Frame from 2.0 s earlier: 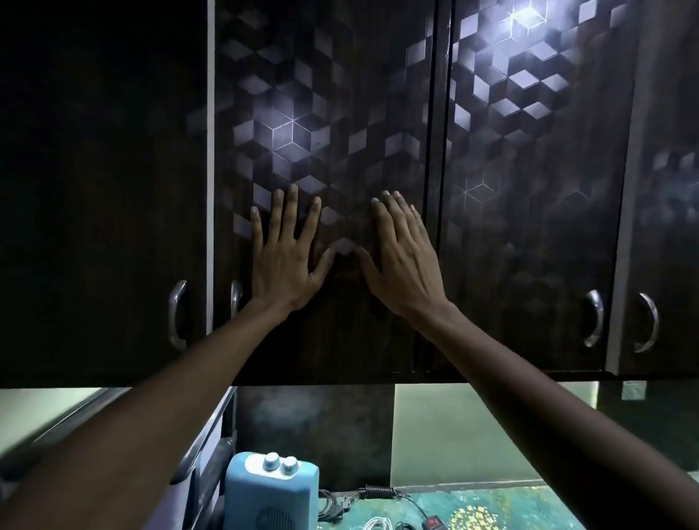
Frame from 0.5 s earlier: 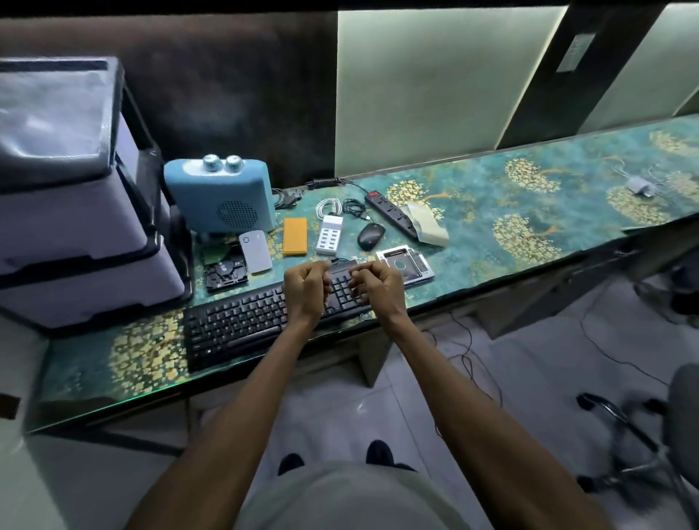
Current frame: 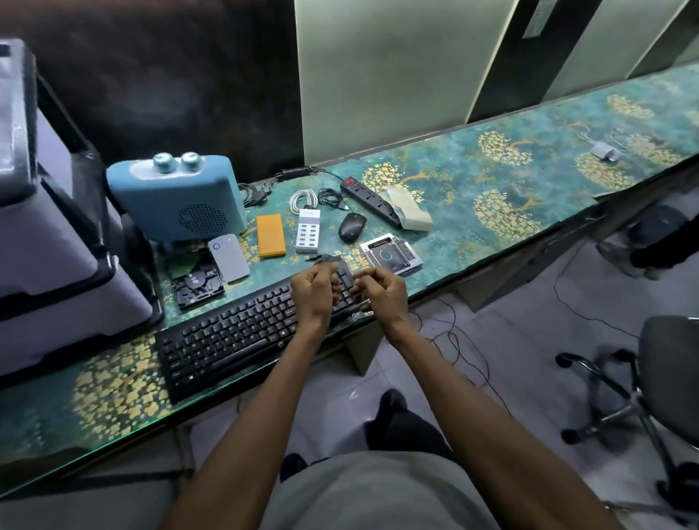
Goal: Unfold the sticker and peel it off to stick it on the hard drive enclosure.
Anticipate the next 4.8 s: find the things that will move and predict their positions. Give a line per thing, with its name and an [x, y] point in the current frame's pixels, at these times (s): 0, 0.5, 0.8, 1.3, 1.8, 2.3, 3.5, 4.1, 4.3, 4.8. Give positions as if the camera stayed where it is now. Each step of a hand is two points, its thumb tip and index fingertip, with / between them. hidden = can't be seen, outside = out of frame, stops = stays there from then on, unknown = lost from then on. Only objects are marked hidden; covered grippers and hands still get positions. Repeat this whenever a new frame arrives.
sheet of blue stickers: [408, 208] [408, 208] [408, 208] [410, 205] [408, 204] [409, 201] [412, 213] [404, 192] [404, 191] [412, 189]
left hand: [334, 265]/[338, 280] [385, 218]/[389, 227] [406, 220]/[406, 221] [424, 212]/[406, 202] [412, 212]/[398, 216] [421, 221]/[422, 219] [417, 230]/[410, 216] [425, 231]/[420, 215] [423, 228]/[421, 216] [423, 231]/[423, 221]
right hand: [361, 282]/[354, 283] [407, 226]/[401, 226] [426, 211]/[426, 208] [436, 218]/[435, 211] [426, 215]/[429, 215] [426, 213]/[425, 219] [436, 218]/[436, 218] [437, 225]/[437, 216] [440, 226]/[440, 215] [432, 222]/[434, 214]

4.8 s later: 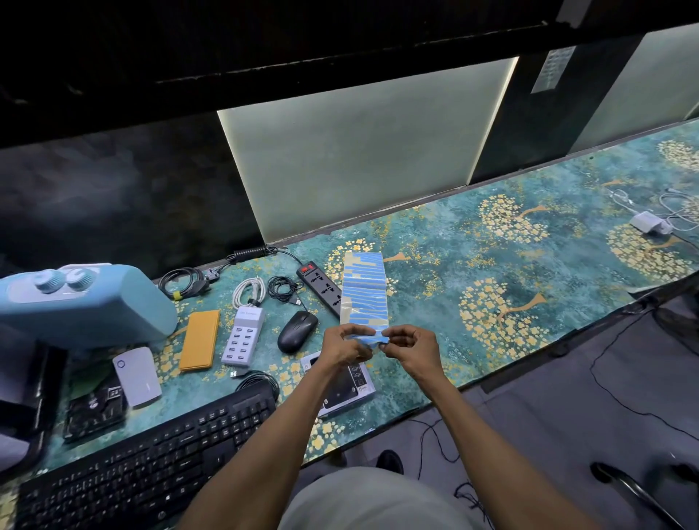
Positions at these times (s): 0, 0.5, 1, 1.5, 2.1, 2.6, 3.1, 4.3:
sheet of blue stickers: [364, 296] [356, 296] [371, 313] [374, 314] [381, 317] [384, 309] stops
small blue sticker: hidden hidden hidden hidden hidden hidden [379, 334] [377, 354]
left hand: [369, 359]/[373, 343] [366, 358]/[373, 340] [359, 366]/[376, 350] [361, 371]/[379, 353] [378, 383]/[392, 363] [386, 329]/[384, 331] [381, 340]/[380, 342] [372, 353]/[372, 358]
right hand: [381, 348]/[385, 338] [383, 343]/[386, 339] [397, 352]/[397, 354] [389, 361]/[394, 355] [418, 366]/[415, 360] [402, 337]/[403, 331] [385, 335]/[383, 335] [376, 353]/[379, 349]

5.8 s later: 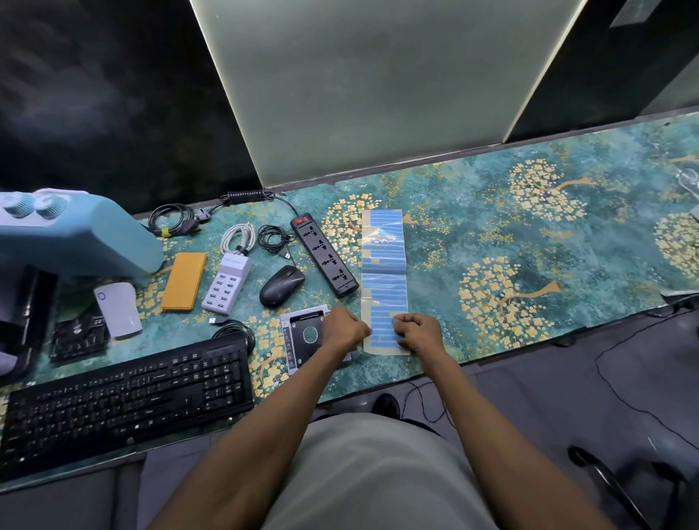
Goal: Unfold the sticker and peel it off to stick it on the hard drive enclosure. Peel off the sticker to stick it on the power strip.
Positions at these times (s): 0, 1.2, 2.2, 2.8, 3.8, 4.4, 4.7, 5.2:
silver and black hard drive enclosure: [311, 338] [311, 338] [314, 338] [280, 320] [281, 327] [320, 342] [312, 346] [312, 349]
left hand: [366, 335]/[357, 335] [358, 339]/[353, 327] [349, 359]/[325, 360] [243, 306]/[271, 306] [277, 297]/[281, 310] [349, 369]/[334, 362] [345, 377]/[323, 367] [363, 343]/[347, 342]
right hand: [394, 323]/[393, 325] [396, 324]/[395, 329] [353, 327]/[351, 326] [299, 318]/[300, 314] [316, 343]/[323, 338] [375, 335]/[376, 331] [376, 338]/[375, 336] [385, 339]/[381, 336]

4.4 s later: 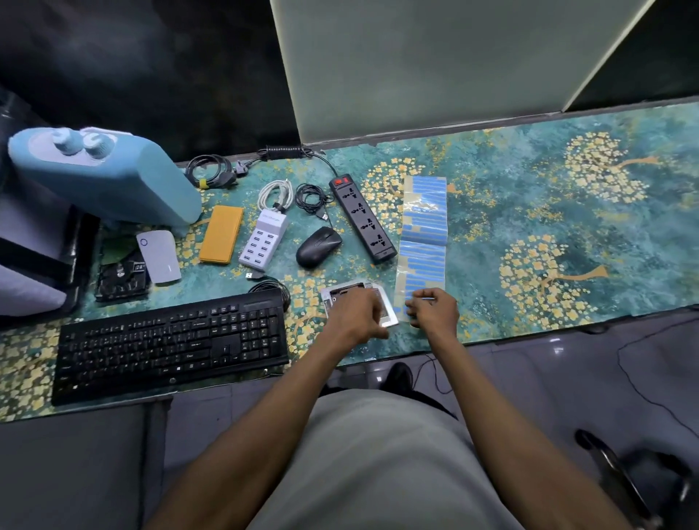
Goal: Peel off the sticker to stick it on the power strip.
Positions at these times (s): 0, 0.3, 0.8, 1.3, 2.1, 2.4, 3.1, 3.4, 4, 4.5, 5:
black power strip: [363, 219] [363, 219] [363, 219] [363, 219] [363, 219] [363, 219] [363, 219] [363, 219] [363, 219] [360, 213] [346, 223]
small blue sticker: hidden hidden hidden hidden hidden hidden [423, 300] [422, 293] hidden hidden [370, 227]
left hand: [386, 334]/[371, 327] [381, 343]/[360, 331] [399, 311]/[384, 308] [397, 316]/[397, 314] [396, 279]/[397, 278] [413, 277]/[410, 277] [425, 277]/[420, 280] [423, 275]/[417, 277] [405, 280]/[404, 285] [400, 241]/[353, 227] [347, 224]/[362, 230]
right hand: [412, 304]/[414, 300] [412, 307]/[412, 305] [422, 309]/[417, 306] [418, 311]/[416, 306] [439, 283]/[439, 286] [438, 287]/[459, 276] [418, 304]/[430, 299] [418, 301]/[427, 294] [425, 288]/[430, 285] [424, 249]/[427, 246] [373, 227]/[379, 226]

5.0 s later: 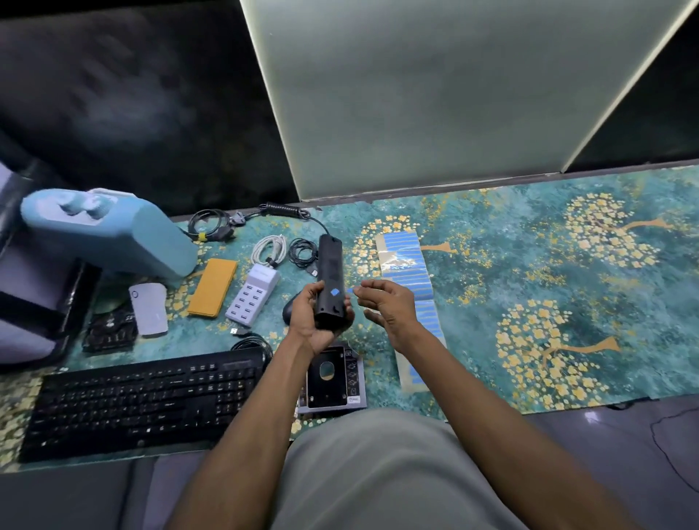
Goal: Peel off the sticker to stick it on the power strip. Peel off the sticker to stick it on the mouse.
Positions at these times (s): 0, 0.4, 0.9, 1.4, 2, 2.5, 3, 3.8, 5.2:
sheet of blue stickers: [412, 305] [412, 305] [412, 305] [412, 305] [412, 305] [412, 305] [416, 309] [422, 322] [415, 324]
black power strip: [331, 282] [327, 289] [328, 288] [331, 287] [348, 274] [351, 280] stops
black computer mouse: [291, 311] [291, 311] [291, 311] [291, 311] [291, 311] [291, 311] [291, 311] [291, 311] [306, 302]
small blue sticker: [352, 290] [339, 293] [329, 301] [333, 303] hidden hidden hidden hidden hidden
left hand: [330, 285]/[345, 291] [321, 296]/[344, 301] [323, 293]/[342, 302] [326, 294]/[344, 305] [374, 295]/[334, 286] [399, 345]/[390, 340] [401, 337]/[404, 346] [406, 340]/[402, 348] [317, 295]/[314, 294]
right hand: [355, 290]/[361, 288] [342, 291]/[350, 291] [331, 304]/[340, 298] [335, 301]/[353, 297] [411, 307]/[410, 302] [431, 341]/[443, 328] [411, 350]/[414, 329] [419, 340]/[418, 338] [329, 315]/[332, 318]

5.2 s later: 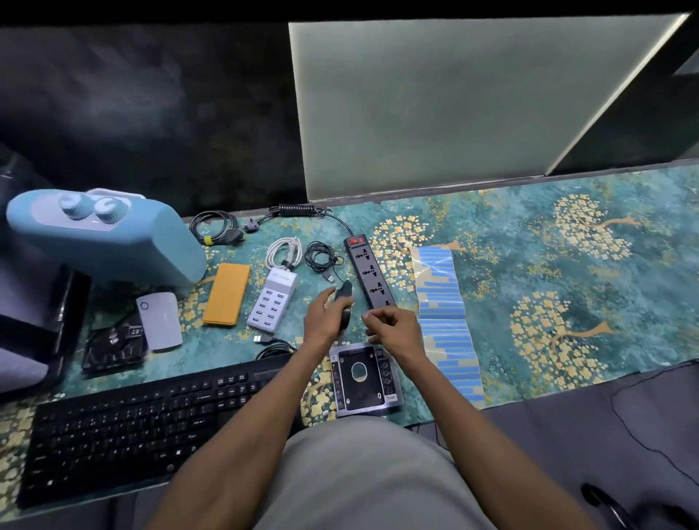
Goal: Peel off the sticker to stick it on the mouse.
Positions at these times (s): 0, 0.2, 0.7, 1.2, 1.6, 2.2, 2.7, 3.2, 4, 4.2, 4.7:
sheet of blue stickers: [443, 322] [443, 322] [443, 322] [443, 322] [443, 322] [443, 322] [443, 322] [446, 323] [459, 327] [454, 319] [451, 318]
black computer mouse: [342, 305] [336, 312] [331, 318] [333, 311] [342, 304] [334, 307] [354, 306] stops
small blue sticker: hidden [353, 315] [331, 323] [332, 319] hidden hidden hidden hidden hidden hidden hidden
left hand: [349, 297]/[340, 296] [330, 301]/[351, 315] [327, 305]/[343, 321] [327, 299]/[341, 313] [353, 321]/[326, 296] [353, 308]/[314, 299] [351, 292]/[341, 294] [435, 339]/[431, 340] [457, 350]/[444, 349] [453, 349]/[441, 347] [461, 346]/[443, 346]
right hand: [365, 316]/[367, 319] [354, 317]/[355, 315] [335, 326]/[345, 312] [338, 346]/[351, 330] [369, 327]/[372, 325] [366, 333]/[367, 329] [383, 328]/[383, 328] [453, 376]/[480, 351] [457, 361]/[460, 352] [450, 356]/[457, 345] [459, 352]/[468, 347]

